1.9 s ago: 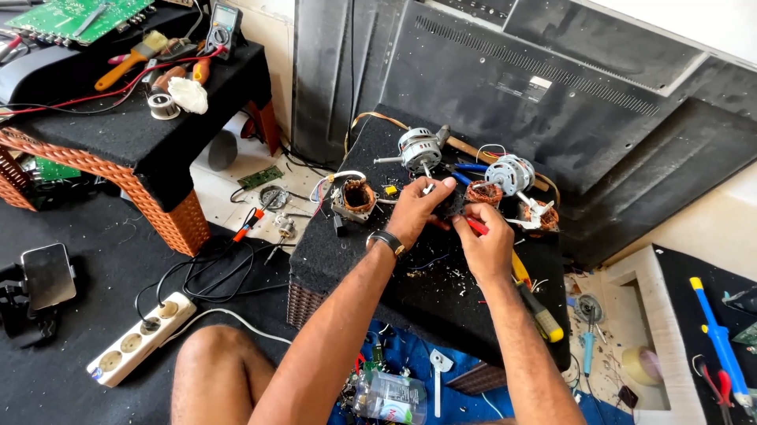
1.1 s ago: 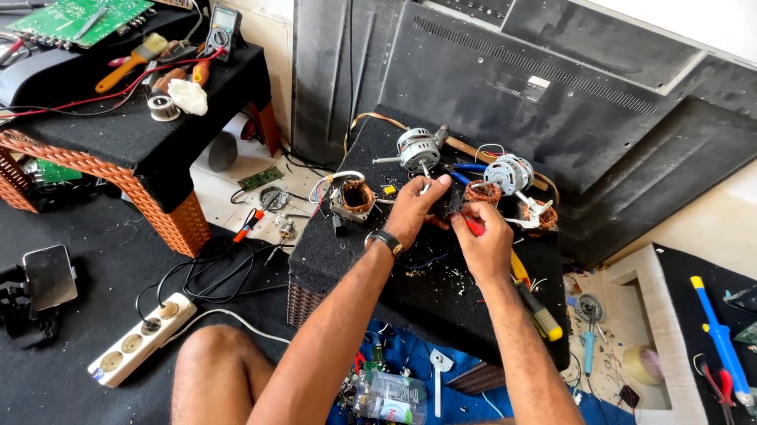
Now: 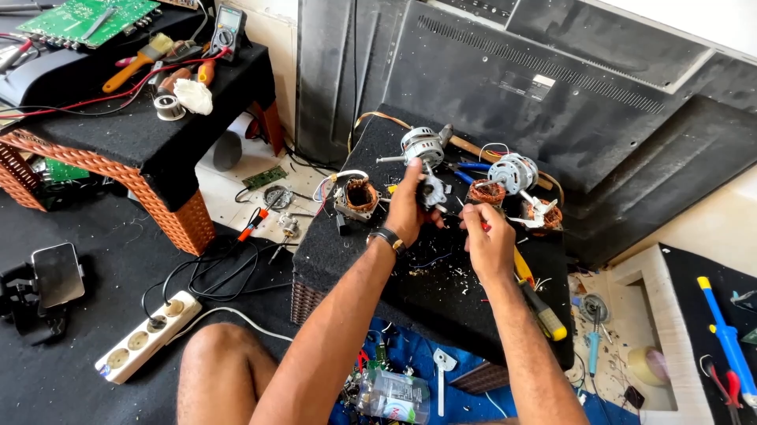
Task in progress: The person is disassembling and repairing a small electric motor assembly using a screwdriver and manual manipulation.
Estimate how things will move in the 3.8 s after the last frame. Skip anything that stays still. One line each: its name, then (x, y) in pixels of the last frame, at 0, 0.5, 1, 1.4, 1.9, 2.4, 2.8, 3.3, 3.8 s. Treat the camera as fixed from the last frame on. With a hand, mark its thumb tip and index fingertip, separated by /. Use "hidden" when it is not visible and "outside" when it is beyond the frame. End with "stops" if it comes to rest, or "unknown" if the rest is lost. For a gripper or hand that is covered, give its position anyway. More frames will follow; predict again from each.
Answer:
black plastic motor gearbox housing: (432, 194) (421, 184) (427, 187) (422, 185) (419, 186) (418, 185) (422, 190) (419, 189) (426, 191)
small red-handled screwdriver: (477, 216) (468, 221) (469, 219) (465, 213) (460, 222) (466, 218) (468, 218) (474, 222) (468, 224)
left hand: (418, 159)/(426, 179) (414, 158)/(415, 172) (418, 161)/(417, 175) (415, 158)/(418, 174) (413, 160)/(418, 172) (396, 153)/(423, 174) (409, 155)/(426, 179) (406, 155)/(428, 179) (424, 162)/(425, 180)
right hand: (468, 207)/(461, 218) (452, 217)/(451, 218) (457, 220)/(455, 204) (464, 215)/(460, 209) (458, 220)/(454, 217) (457, 222)/(461, 213) (463, 216)/(463, 215) (468, 219)/(467, 214) (459, 220)/(461, 213)

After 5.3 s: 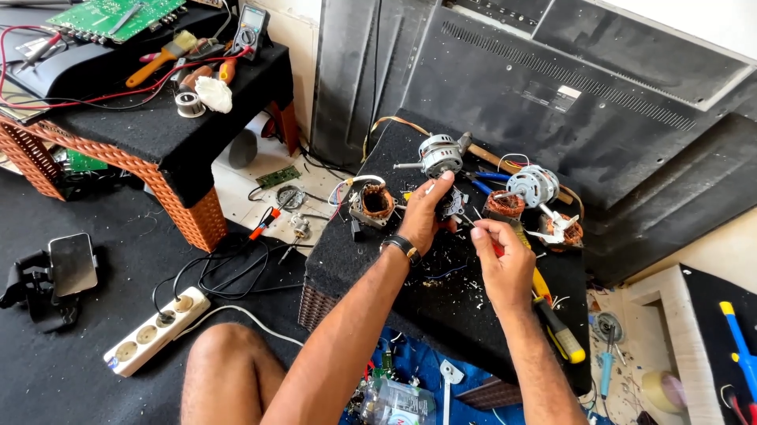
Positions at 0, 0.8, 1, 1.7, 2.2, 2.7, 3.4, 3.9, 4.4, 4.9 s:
black plastic motor gearbox housing: (451, 204) (458, 209) (458, 212) (460, 215) (455, 209) (456, 210) (463, 217) (463, 216) (444, 203) (460, 215)
small red-handled screwdriver: (485, 238) (474, 232) (475, 232) (477, 237) (481, 241) (481, 242) (479, 238) (475, 240) (476, 248) (468, 252)
left hand: (450, 172)/(447, 192) (463, 179)/(453, 196) (464, 182)/(454, 198) (467, 185)/(463, 199) (447, 178)/(458, 197) (447, 184)/(459, 199) (461, 197)/(467, 210) (463, 193)/(467, 209) (436, 177)/(452, 190) (464, 199)/(467, 203)
right hand: (477, 231)/(475, 225) (477, 231)/(466, 232) (475, 231)/(466, 233) (477, 234)/(465, 238) (472, 239)/(477, 229) (468, 232)/(479, 224) (476, 236)/(474, 240) (476, 237)/(470, 247) (469, 249)/(475, 248) (461, 253)/(477, 247)

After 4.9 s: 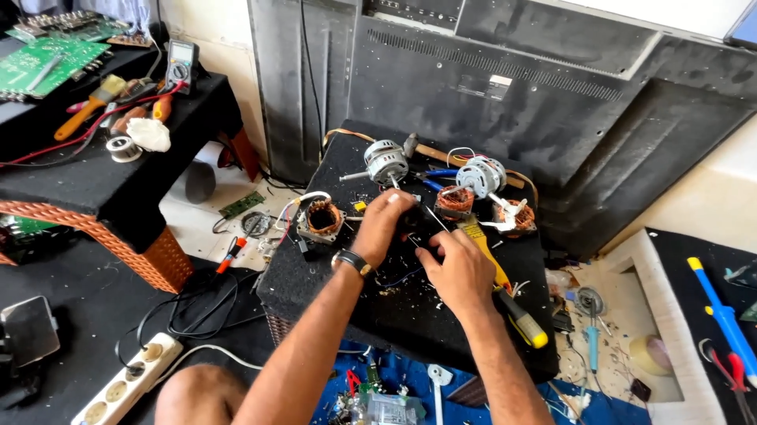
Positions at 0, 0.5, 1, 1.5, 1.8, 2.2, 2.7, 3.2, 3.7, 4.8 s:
black plastic motor gearbox housing: (410, 218) (432, 230) (435, 225) (424, 224) (427, 225) (441, 217) (443, 222) (441, 222) (425, 213) (382, 205)
left hand: (410, 202)/(415, 206) (425, 209)/(437, 209) (424, 206)/(431, 221) (412, 208)/(428, 204) (413, 212)/(432, 208) (417, 200)/(428, 199) (425, 207)/(420, 220) (425, 204)/(429, 210) (409, 195)/(421, 198) (361, 181)/(391, 189)
right hand: (420, 255)/(435, 246) (435, 235)/(446, 227) (430, 237)/(440, 234) (427, 234)/(437, 226) (433, 231)/(443, 223) (447, 226)/(457, 221) (449, 227)/(458, 223) (451, 223)/(456, 221) (458, 224)/(449, 222) (435, 250)/(442, 248)

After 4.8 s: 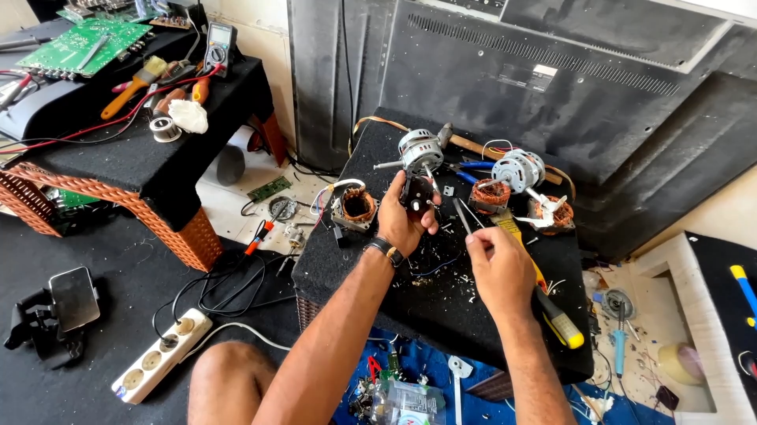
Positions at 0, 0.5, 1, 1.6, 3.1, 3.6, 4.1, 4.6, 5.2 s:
black plastic motor gearbox housing: (416, 195) (418, 190) (420, 190) (424, 194) (446, 199) (446, 201) (445, 202) (446, 201) (449, 211)
small red-handled screwdriver: (475, 241) (473, 249) (465, 258) (469, 256) (477, 239) (477, 241) (474, 243) (477, 241) (467, 239)
left hand: (396, 169)/(427, 179) (396, 168)/(426, 184) (400, 171)/(430, 181) (406, 170)/(433, 181) (441, 182)/(449, 185) (437, 182)/(449, 187) (434, 183)/(444, 189) (436, 184)/(443, 195) (443, 188)/(448, 203)
right hand: (470, 243)/(477, 243) (461, 251)/(473, 242) (454, 256)/(460, 255) (454, 254)/(455, 249) (473, 234)/(472, 228) (474, 236)/(471, 231) (476, 236)/(471, 233) (477, 235)/(468, 233) (466, 241)/(456, 237)

